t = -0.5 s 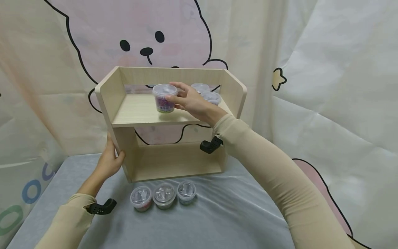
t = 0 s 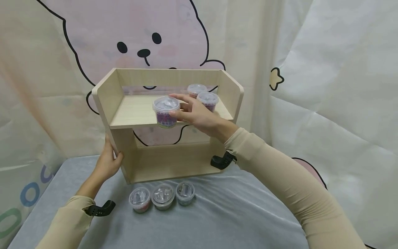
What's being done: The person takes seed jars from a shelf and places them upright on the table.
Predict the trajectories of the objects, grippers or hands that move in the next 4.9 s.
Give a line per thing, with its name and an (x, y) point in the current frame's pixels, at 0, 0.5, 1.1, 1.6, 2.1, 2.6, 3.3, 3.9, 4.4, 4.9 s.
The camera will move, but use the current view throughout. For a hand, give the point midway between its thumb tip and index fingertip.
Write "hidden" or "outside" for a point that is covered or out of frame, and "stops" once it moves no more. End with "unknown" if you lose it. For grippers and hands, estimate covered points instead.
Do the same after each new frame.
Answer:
clear jar with purple label: (167, 112) (182, 129) (195, 144) (200, 156) (204, 164) (205, 175) (205, 188) (205, 190) stops
right hand: (171, 103) (189, 121) (201, 139) (205, 153) (209, 163) (209, 172) (209, 186) (210, 189) (210, 186) (212, 167)

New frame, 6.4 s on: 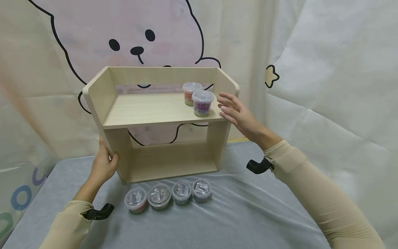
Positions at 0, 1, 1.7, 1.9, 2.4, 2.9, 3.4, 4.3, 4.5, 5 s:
clear jar with purple label: (202, 104) (203, 104) (205, 103) (205, 104) (204, 107) (207, 113) (210, 121) (215, 139) (216, 145) (217, 154)
right hand: (223, 101) (207, 93) (208, 95) (209, 95) (207, 99) (208, 106) (214, 114) (218, 135) (219, 141) (220, 151)

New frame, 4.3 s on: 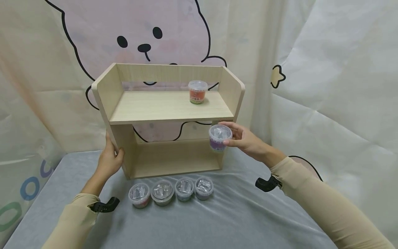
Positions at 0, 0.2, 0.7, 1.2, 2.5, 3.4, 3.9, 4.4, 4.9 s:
clear jar with purple label: (220, 138) (220, 144) (221, 153) (222, 159) (224, 176) (222, 185) stops
right hand: (223, 134) (223, 140) (224, 150) (226, 157) (228, 175) (226, 184) (227, 182) (228, 164) (224, 144)

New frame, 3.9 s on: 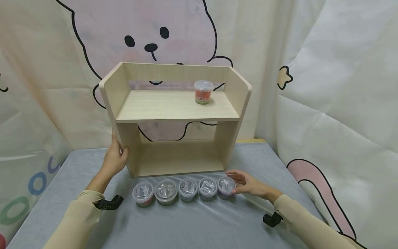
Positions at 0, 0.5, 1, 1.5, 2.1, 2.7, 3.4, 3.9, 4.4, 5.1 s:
right hand: (231, 184) (233, 165) (229, 144) (227, 130) (226, 107) (217, 88) (206, 84) (206, 84) (204, 82) (210, 89)

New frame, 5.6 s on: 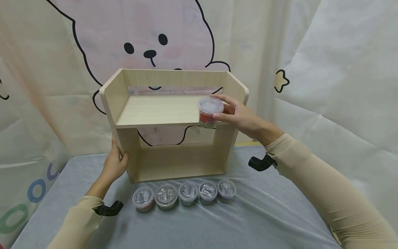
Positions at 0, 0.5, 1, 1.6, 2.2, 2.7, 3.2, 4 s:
clear jar with orange-red label: (210, 113) (224, 124) (241, 137) (246, 150) (246, 165) (247, 176) (246, 184) (245, 188)
right hand: (214, 105) (230, 117) (246, 133) (252, 147) (252, 162) (253, 175) (252, 183) (250, 187)

